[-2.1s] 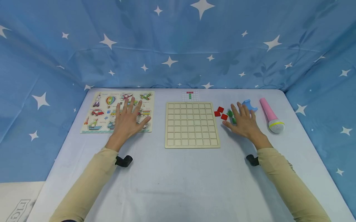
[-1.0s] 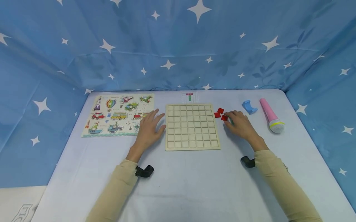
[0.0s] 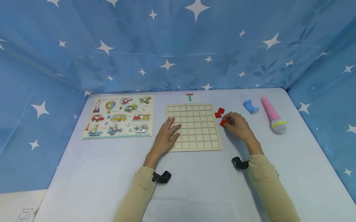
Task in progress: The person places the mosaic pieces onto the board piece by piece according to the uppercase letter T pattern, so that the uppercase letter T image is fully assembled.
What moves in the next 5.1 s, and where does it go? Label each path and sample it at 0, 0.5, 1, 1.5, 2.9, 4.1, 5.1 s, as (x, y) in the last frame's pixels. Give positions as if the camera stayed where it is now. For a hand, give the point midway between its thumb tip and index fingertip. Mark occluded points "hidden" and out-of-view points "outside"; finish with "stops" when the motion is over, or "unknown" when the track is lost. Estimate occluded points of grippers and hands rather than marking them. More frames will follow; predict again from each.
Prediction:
red square mosaic tile: (223, 123) (218, 121) (210, 119) (206, 117) (191, 112) (183, 114) (183, 114)
right hand: (228, 122) (224, 118) (216, 117) (211, 114) (196, 111) (189, 112) (211, 109)

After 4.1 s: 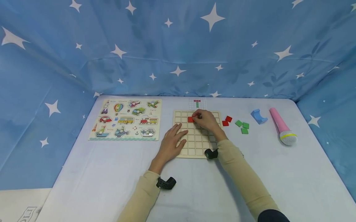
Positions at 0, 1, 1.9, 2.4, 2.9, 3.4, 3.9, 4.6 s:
red square mosaic tile: (229, 119) hidden (228, 118) (229, 118) (222, 115) (216, 115) (213, 115) (208, 116)
right hand: (196, 117) (219, 116) (232, 117) (232, 116) (228, 113) (222, 114) (219, 114) (213, 115)

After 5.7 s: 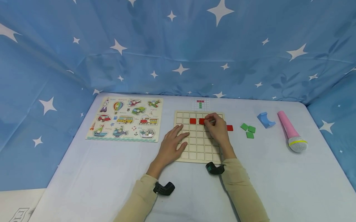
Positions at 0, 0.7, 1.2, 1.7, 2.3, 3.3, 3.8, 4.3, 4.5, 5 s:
right hand: (208, 119) (206, 121) (204, 122) (204, 121) (204, 121) (224, 119) (231, 119) (234, 122) (234, 125) (233, 128)

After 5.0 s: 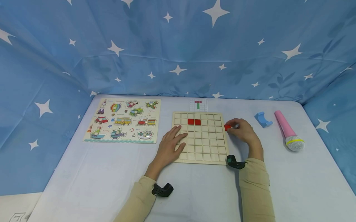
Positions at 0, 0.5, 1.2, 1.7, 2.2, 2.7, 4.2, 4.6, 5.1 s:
red square mosaic tile: (228, 127) (227, 124) (222, 123) (218, 122) (215, 121) (213, 121) (205, 123) stops
right hand: (231, 128) (233, 122) (227, 120) (224, 119) (221, 119) (219, 118) (212, 121) stops

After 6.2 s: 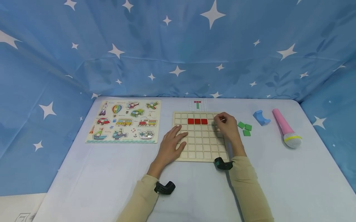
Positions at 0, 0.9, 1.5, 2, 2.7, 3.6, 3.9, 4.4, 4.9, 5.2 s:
green square mosaic tile: (246, 133) (247, 133) (248, 133) (248, 132) (244, 131) (227, 129) (222, 128) (216, 127) (209, 126) (205, 126)
right hand: (218, 118) (246, 133) (253, 135) (253, 134) (252, 130) (234, 126) (229, 125) (222, 125) (215, 124) (211, 123)

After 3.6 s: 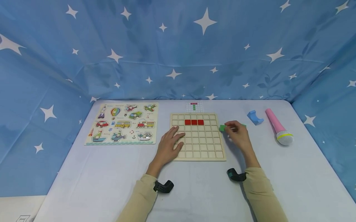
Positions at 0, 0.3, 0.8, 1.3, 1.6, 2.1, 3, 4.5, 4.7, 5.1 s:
green square mosaic tile: (222, 128) (218, 127) (211, 127) (205, 126) (201, 126) (197, 127) stops
right hand: (229, 126) (224, 125) (217, 124) (211, 124) (207, 123) (203, 125) (201, 126) (217, 122) (221, 121) (234, 121)

